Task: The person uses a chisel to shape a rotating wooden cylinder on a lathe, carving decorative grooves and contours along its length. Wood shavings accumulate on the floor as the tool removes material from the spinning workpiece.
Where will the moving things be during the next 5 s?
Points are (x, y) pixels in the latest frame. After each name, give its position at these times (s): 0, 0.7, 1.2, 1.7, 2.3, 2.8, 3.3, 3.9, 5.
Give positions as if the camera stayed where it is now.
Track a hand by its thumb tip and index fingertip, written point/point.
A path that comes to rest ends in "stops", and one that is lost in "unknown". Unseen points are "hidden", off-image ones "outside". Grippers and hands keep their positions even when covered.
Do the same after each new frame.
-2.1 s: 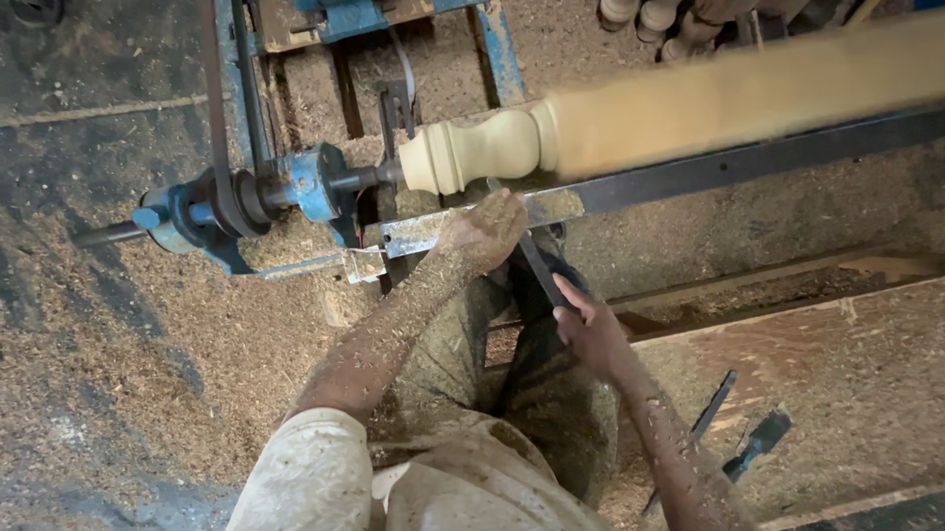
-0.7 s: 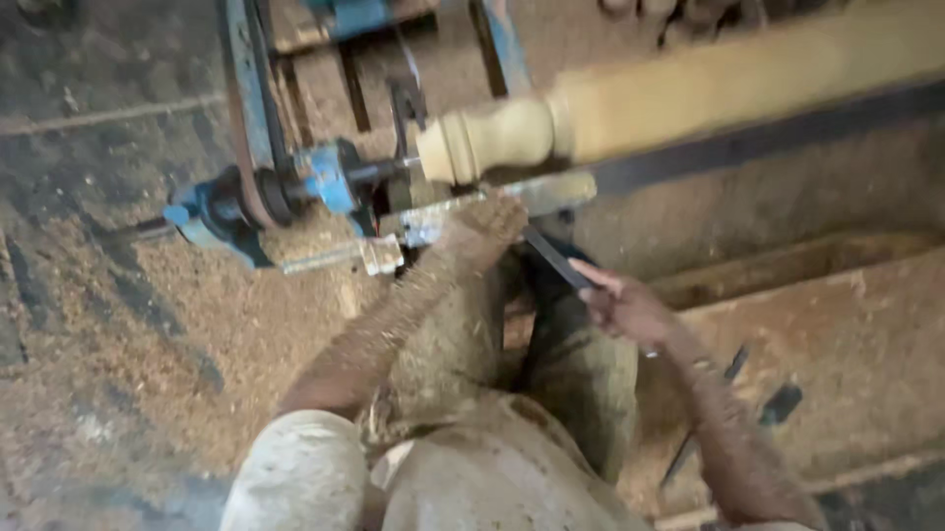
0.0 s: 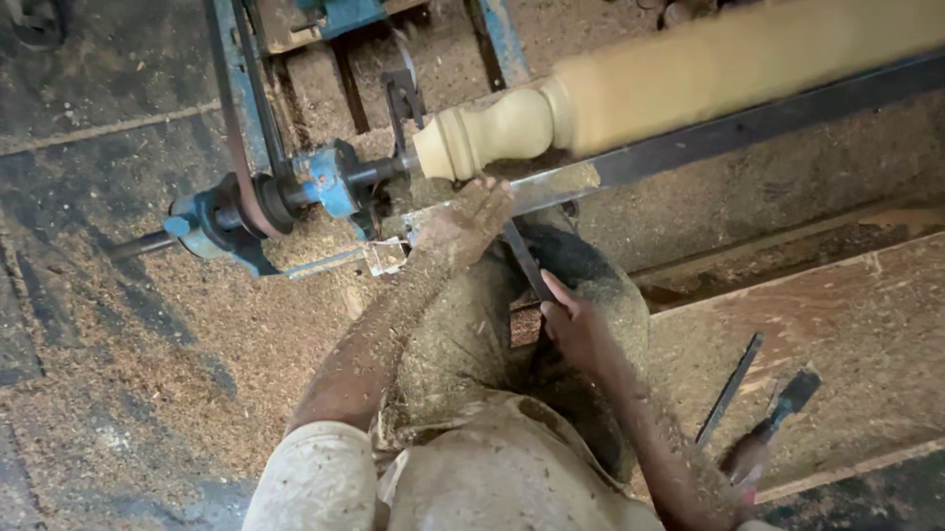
long flat dark steel chisel: (527, 263) (532, 259) (529, 259) (508, 263) (516, 262) (506, 268) (512, 263) (515, 261) (528, 252)
left hand: (487, 226)/(507, 196) (483, 226)/(502, 195) (485, 224)/(498, 199) (484, 228)/(499, 204) (480, 238)/(492, 208) (491, 234)/(492, 210) (474, 223)/(488, 200) (488, 227)/(506, 201) (490, 223)/(506, 199)
right hand: (545, 308)/(544, 273) (555, 303)/(549, 264) (551, 305)/(545, 271) (517, 315)/(519, 282) (539, 309)/(534, 273) (515, 321)/(516, 287) (536, 306)/(533, 270) (529, 316)/(530, 282) (551, 300)/(548, 266)

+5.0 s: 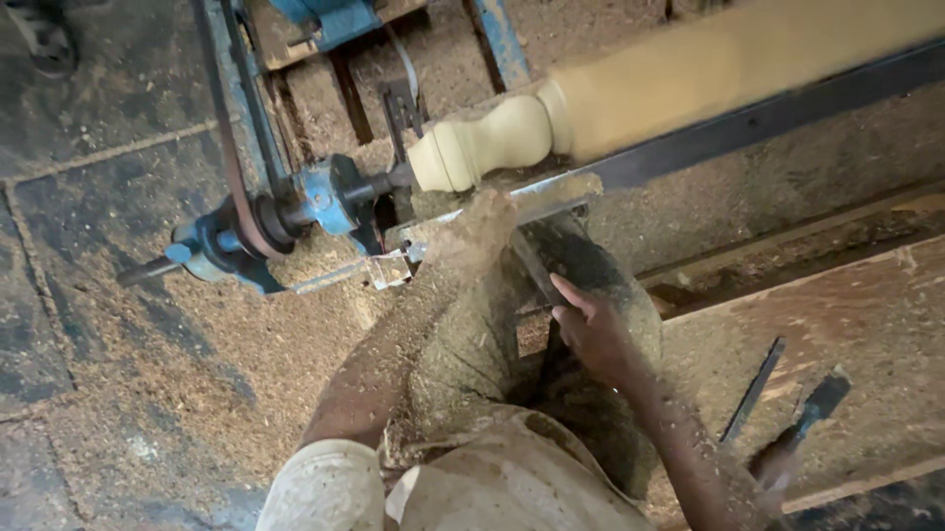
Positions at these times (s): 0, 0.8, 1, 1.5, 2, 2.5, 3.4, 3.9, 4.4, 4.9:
long flat dark steel chisel: (533, 264) (530, 262) (531, 265) (528, 266) (525, 268) (522, 268) (539, 260) (550, 258) (570, 250) (545, 267)
left hand: (494, 235)/(508, 210) (495, 228)/(504, 201) (496, 230)/(507, 204) (495, 230)/(507, 201) (498, 228)/(512, 199) (507, 228)/(521, 197) (508, 238)/(527, 208) (509, 243)/(527, 206) (511, 242)/(530, 205) (523, 237)/(547, 213)
right hand: (557, 314)/(555, 278) (554, 312)/(550, 277) (553, 311)/(551, 275) (550, 313)/(547, 281) (538, 315)/(536, 285) (529, 317)/(535, 285) (551, 314)/(553, 280) (573, 305)/(568, 266) (600, 292)/(586, 252) (545, 323)/(551, 291)

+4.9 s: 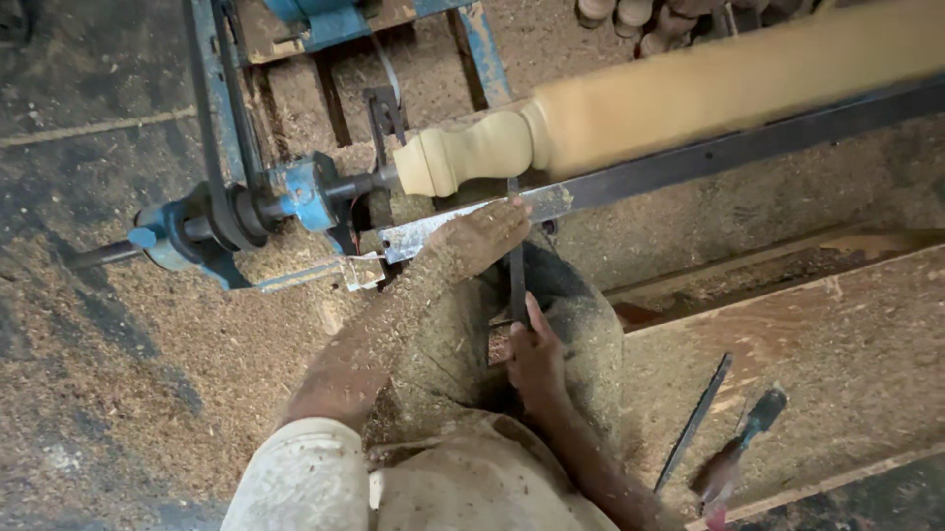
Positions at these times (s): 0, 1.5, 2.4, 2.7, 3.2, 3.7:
long flat dark steel chisel: (517, 273) (531, 257) (548, 251) (592, 284) (607, 338) (624, 368)
left hand: (499, 243)/(523, 221) (500, 239)/(513, 210) (508, 237)/(509, 202) (432, 247)/(433, 225) (292, 380)/(287, 338) (366, 338)/(352, 304)
right hand: (514, 326)/(521, 297) (554, 309)/(551, 271) (577, 282)/(563, 253) (622, 326)/(619, 290) (625, 394)/(635, 376) (684, 430)/(676, 432)

